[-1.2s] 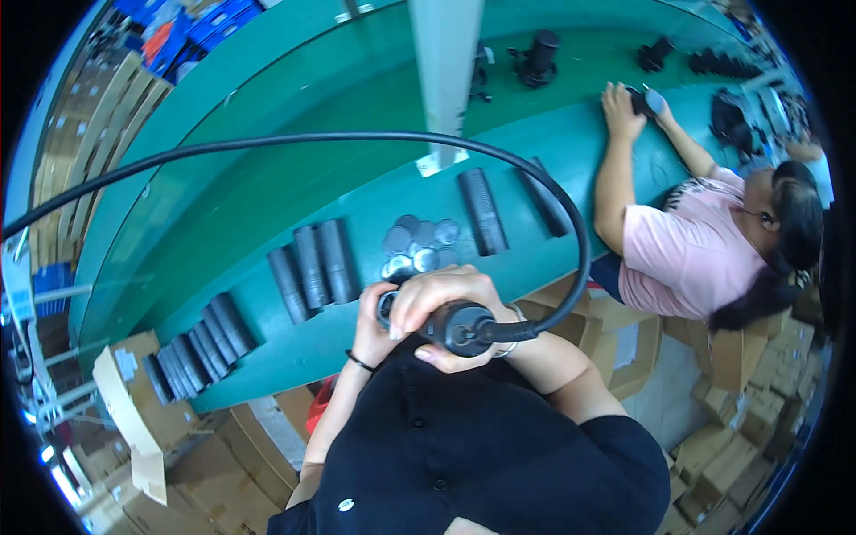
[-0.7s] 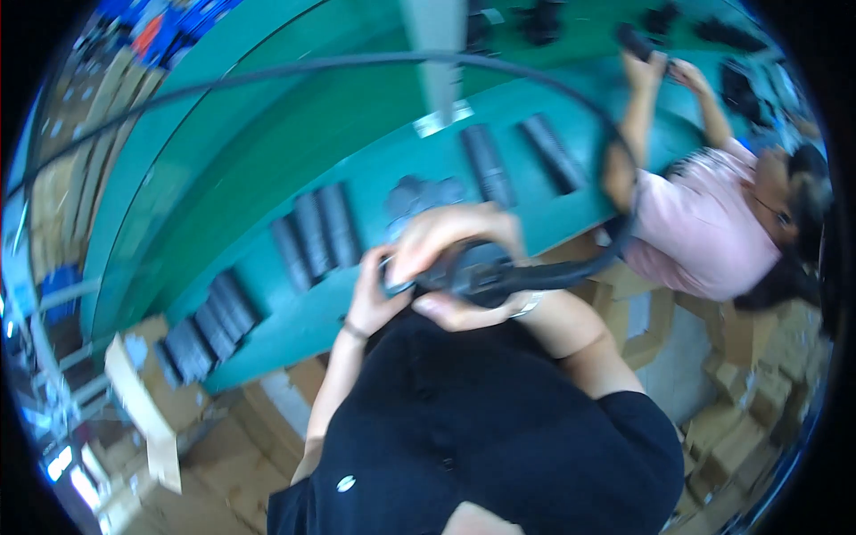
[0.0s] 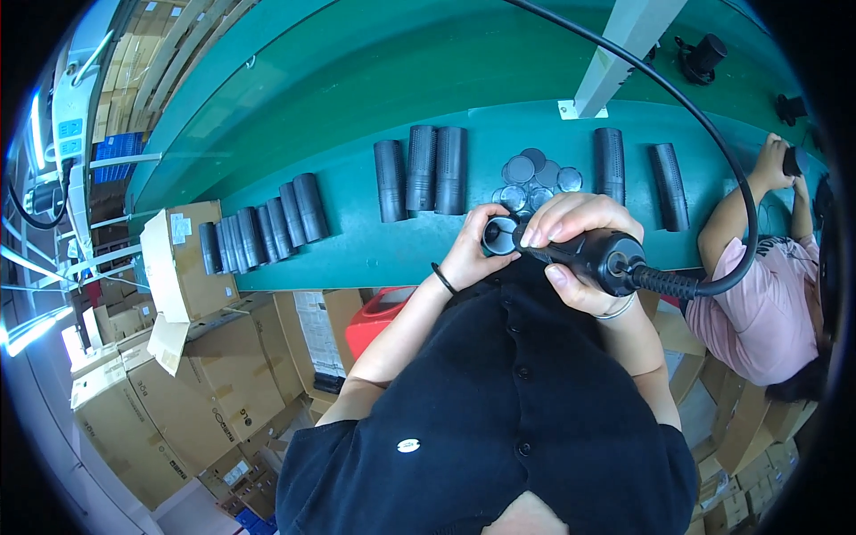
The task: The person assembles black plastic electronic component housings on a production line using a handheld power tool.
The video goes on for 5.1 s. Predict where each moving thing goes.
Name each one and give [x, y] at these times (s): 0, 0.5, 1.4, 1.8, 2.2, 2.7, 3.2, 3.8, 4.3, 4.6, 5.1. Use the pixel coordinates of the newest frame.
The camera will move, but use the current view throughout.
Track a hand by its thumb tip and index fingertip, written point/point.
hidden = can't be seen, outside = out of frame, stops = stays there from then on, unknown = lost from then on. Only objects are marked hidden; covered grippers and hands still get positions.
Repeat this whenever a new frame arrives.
black corded power screwdriver: [595, 258] [596, 251] [578, 254] [574, 258] [565, 271] [589, 262] [590, 246] [581, 246] [579, 248] [575, 237] [647, 285]
left hand: [516, 257]/[506, 214] [517, 257]/[508, 214] [515, 256]/[508, 213] [530, 252]/[525, 207] [527, 272]/[533, 226] [506, 260]/[501, 214] [511, 251]/[503, 208] [514, 251]/[512, 209] [513, 249]/[509, 205] [511, 246]/[508, 205] [515, 253]/[508, 207]
right hand: [549, 272]/[562, 234] [551, 265]/[563, 227] [532, 263]/[541, 230] [527, 270]/[535, 242] [530, 290]/[540, 260] [545, 280]/[558, 242] [541, 257]/[554, 224] [536, 253]/[544, 221] [532, 257]/[539, 226] [527, 249]/[535, 219] [587, 315]/[599, 273]

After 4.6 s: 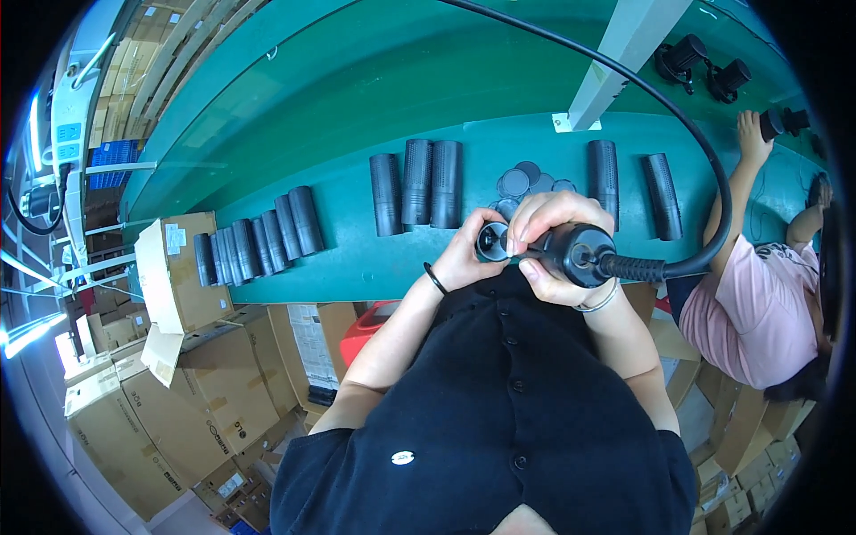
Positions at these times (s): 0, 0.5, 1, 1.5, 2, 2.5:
black corded power screwdriver: [571, 253] [641, 300] [693, 302] [595, 290] [625, 259] [601, 271]
black cylindrical plastic housing: [492, 242] [494, 246] [481, 190] [486, 176] [495, 167] [495, 167]
left hand: [506, 260]/[503, 220] [510, 267]/[504, 222] [506, 157]/[478, 140] [502, 151]/[471, 125] [411, 154]/[402, 144] [455, 165]/[438, 150]
right hand: [524, 265]/[532, 236] [583, 330]/[595, 290] [652, 319]/[668, 282] [569, 305]/[578, 267] [583, 271]/[595, 240] [565, 282]/[579, 253]

